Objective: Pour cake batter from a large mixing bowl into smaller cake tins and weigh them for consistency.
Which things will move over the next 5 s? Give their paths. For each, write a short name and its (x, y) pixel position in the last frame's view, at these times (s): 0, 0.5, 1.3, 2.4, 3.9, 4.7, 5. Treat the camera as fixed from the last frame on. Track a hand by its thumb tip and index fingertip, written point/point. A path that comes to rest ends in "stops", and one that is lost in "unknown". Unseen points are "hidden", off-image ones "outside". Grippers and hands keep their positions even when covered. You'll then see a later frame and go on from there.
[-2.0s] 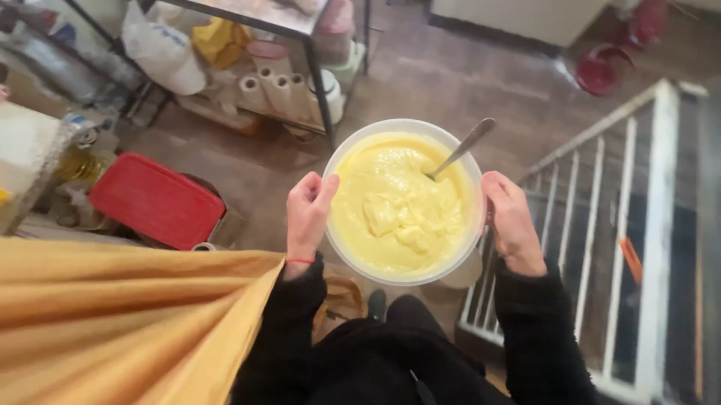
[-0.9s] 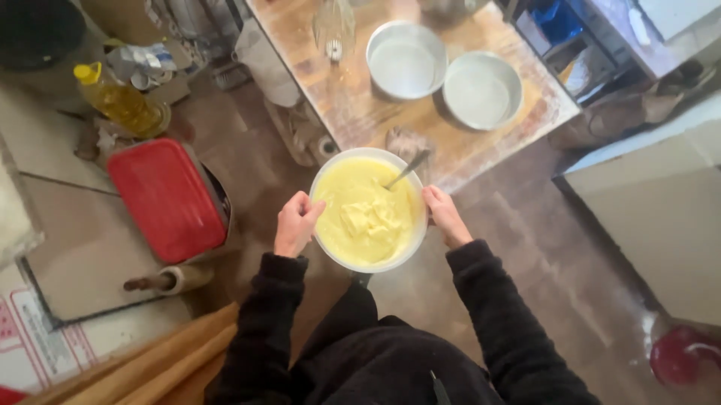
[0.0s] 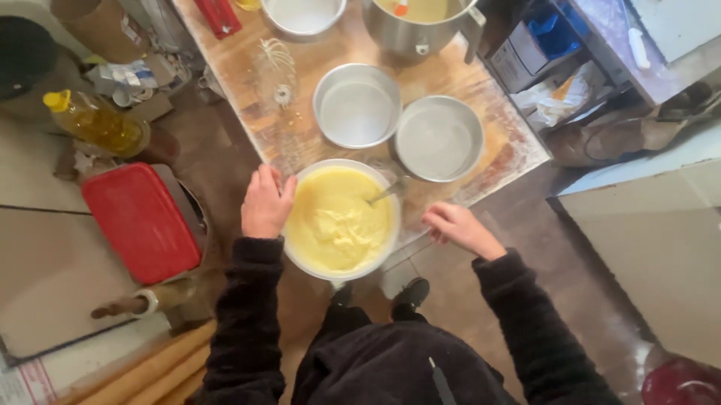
steel mixing bowl with handle: (417, 20) (417, 20) (417, 20) outside outside (610, 27) (590, 44)
orange spatula with white handle: (401, 7) (401, 7) (401, 7) outside hidden hidden (489, 121)
left hand: (293, 178)/(276, 180) (461, 176)/(461, 181) (566, 26)/(538, 27) (454, 24)/(408, 44) outside (661, 42)/(597, 68) (643, 62)/(583, 90)
right hand: (428, 218)/(427, 226) (574, 168)/(563, 174) outside outside outside (503, 77)/(501, 83) (486, 60)/(485, 62)

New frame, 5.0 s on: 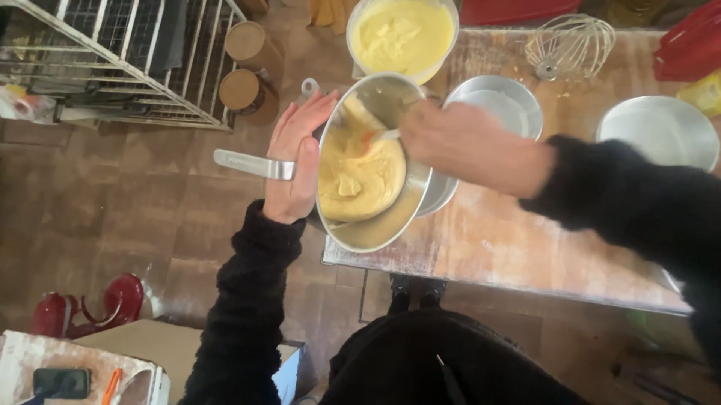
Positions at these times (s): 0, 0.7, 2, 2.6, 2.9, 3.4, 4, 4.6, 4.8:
steel mixing bowl with handle: (370, 163) (366, 137) (387, 117) (378, 115) (371, 116) (374, 114) (340, 103) (308, 113) (298, 112)
orange spatula with white handle: (384, 136) (401, 110) (434, 162) (451, 160) (465, 145) (447, 143) (443, 178) (455, 174) (450, 176)
left hand: (313, 140)/(335, 105) (348, 137)/(366, 103) (365, 128)/(378, 94) (348, 122)/(360, 90) (345, 124)/(357, 90) (337, 124)/(349, 92) (285, 132)/(279, 94) (259, 139)/(260, 99) (256, 135)/(257, 98)
right hand: (435, 135)/(433, 127) (445, 117)/(425, 92) (485, 167)/(463, 147) (521, 165)/(492, 146) (533, 156)/(509, 137) (487, 153)/(477, 147) (490, 183)/(478, 179) (496, 190)/(484, 196) (486, 193)/(477, 198)

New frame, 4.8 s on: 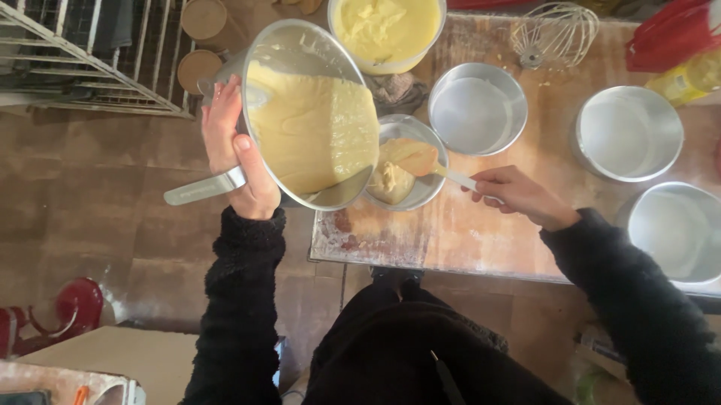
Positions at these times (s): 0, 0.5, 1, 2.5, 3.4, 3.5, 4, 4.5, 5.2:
steel mixing bowl with handle: (305, 115) (306, 114) (461, 26) (530, 17) (525, 23) (524, 21) (521, 19) (515, 12) (496, 9)
orange spatula with white handle: (439, 170) (449, 161) (507, 58) (520, 92) (564, 83) (575, 64) (571, 79) (530, 100) (518, 124)
left hand: (242, 135)/(239, 91) (253, 128)/(257, 81) (410, 0)/outside (536, 55)/(566, 21) (527, 48)/(549, 13) (527, 46)/(551, 7) (519, 33)/outside (508, 27)/outside (464, 15)/outside
right hand: (476, 187)/(466, 192) (490, 187)/(476, 189) (567, 84)/(546, 82) (568, 96)/(536, 80) (621, 97)/(590, 72) (631, 87)/(601, 64) (641, 106)/(603, 81) (581, 117)/(547, 97) (551, 142)/(531, 137)

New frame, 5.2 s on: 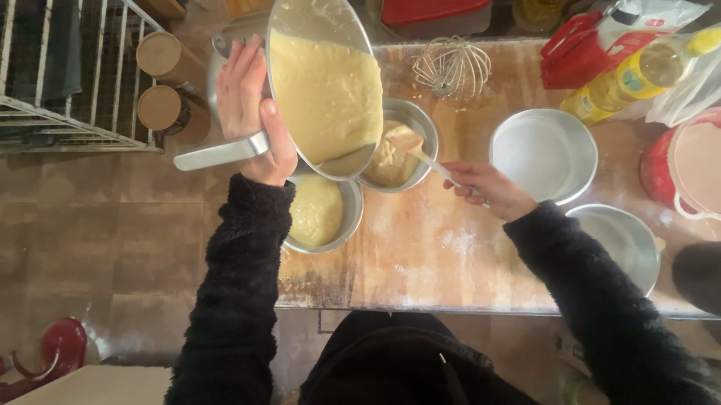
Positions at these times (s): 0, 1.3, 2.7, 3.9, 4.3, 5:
steel mixing bowl with handle: (310, 84) (611, 97) (646, 103) (656, 102) (648, 103) (634, 106)
orange spatula with white handle: (425, 159) (636, 81) (608, 149) (623, 143) (619, 162) (639, 143)
left hand: (268, 98)/(263, 54) (601, 87)/(638, 36) (636, 148)/(673, 120) (649, 149)/(694, 114) (641, 134)/(690, 94) (628, 136)/(668, 95)
right hand: (456, 176)/(440, 169) (695, 126)/(681, 87) (637, 165)/(631, 146) (667, 167)/(652, 138) (672, 186)/(662, 161) (688, 181)/(677, 144)

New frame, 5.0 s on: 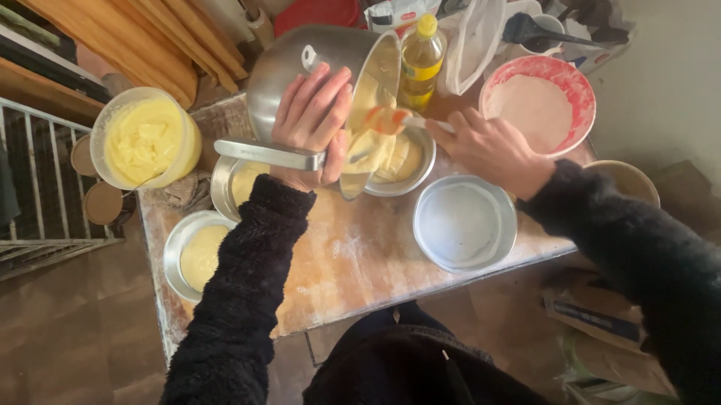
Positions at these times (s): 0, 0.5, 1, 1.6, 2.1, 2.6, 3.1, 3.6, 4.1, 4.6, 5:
steel mixing bowl with handle: (327, 106) (319, 102) (305, 89) (303, 108) (408, 166) (532, 225) (519, 206) (487, 203) (491, 210) (504, 223) (496, 218)
orange spatula with white handle: (408, 120) (420, 118) (412, 143) (436, 143) (483, 177) (490, 149) (481, 161) (469, 168) (454, 177) (426, 190) (433, 182)
left hand: (338, 129)/(348, 88) (320, 124)/(328, 84) (295, 105)/(290, 62) (281, 124)/(278, 85) (376, 175)/(394, 128) (485, 219)/(492, 166) (467, 206)/(471, 157) (426, 197)/(431, 148) (432, 214)/(444, 161) (474, 219)/(486, 175) (465, 215)/(477, 174)
right hand: (461, 138)/(432, 112) (466, 145)/(443, 116) (457, 160)/(435, 140) (469, 165)/(454, 152) (543, 218)/(526, 186) (532, 161)/(513, 142) (509, 182)/(514, 178) (459, 162)/(470, 157) (482, 188)/(477, 168) (449, 211)/(447, 193) (461, 184)/(467, 168)

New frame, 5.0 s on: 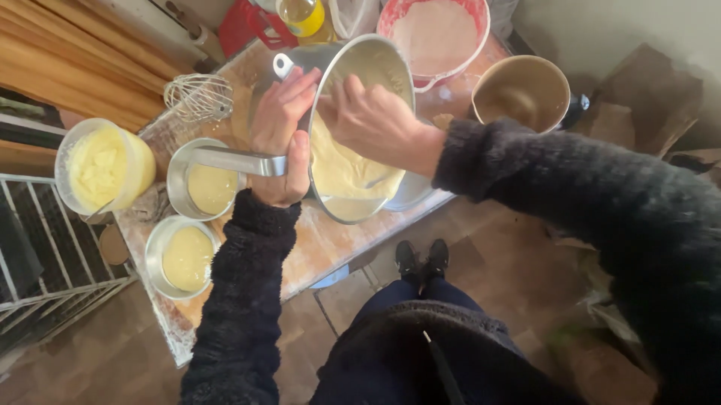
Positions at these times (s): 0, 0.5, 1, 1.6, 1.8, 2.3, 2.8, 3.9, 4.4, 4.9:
steel mixing bowl with handle: (341, 127) (340, 130) (344, 132) (346, 142) (345, 136) (352, 121) (355, 127) (357, 126) (349, 123) (357, 115)
orange spatula with white handle: (325, 123) (321, 106) (322, 141) (350, 168) (365, 143) (378, 129) (391, 115) (358, 193) hidden hidden
left hand: (300, 129)/(313, 91) (291, 133)/(307, 92) (299, 136)/(311, 96) (329, 155)/(340, 119) (328, 148)/(339, 113) (349, 147)/(365, 104) (342, 148)/(358, 108) (365, 156)/(383, 113) (361, 152)/(380, 110) (373, 160)/(393, 119)
right hand: (348, 116)/(344, 99) (359, 113)/(342, 92) (370, 153)/(336, 120) (384, 185)/(369, 160) (398, 163)/(374, 136) (370, 119)/(369, 115) (426, 120)/(410, 102) (385, 194)/(371, 177) (433, 107)/(412, 80) (390, 121)/(378, 115)

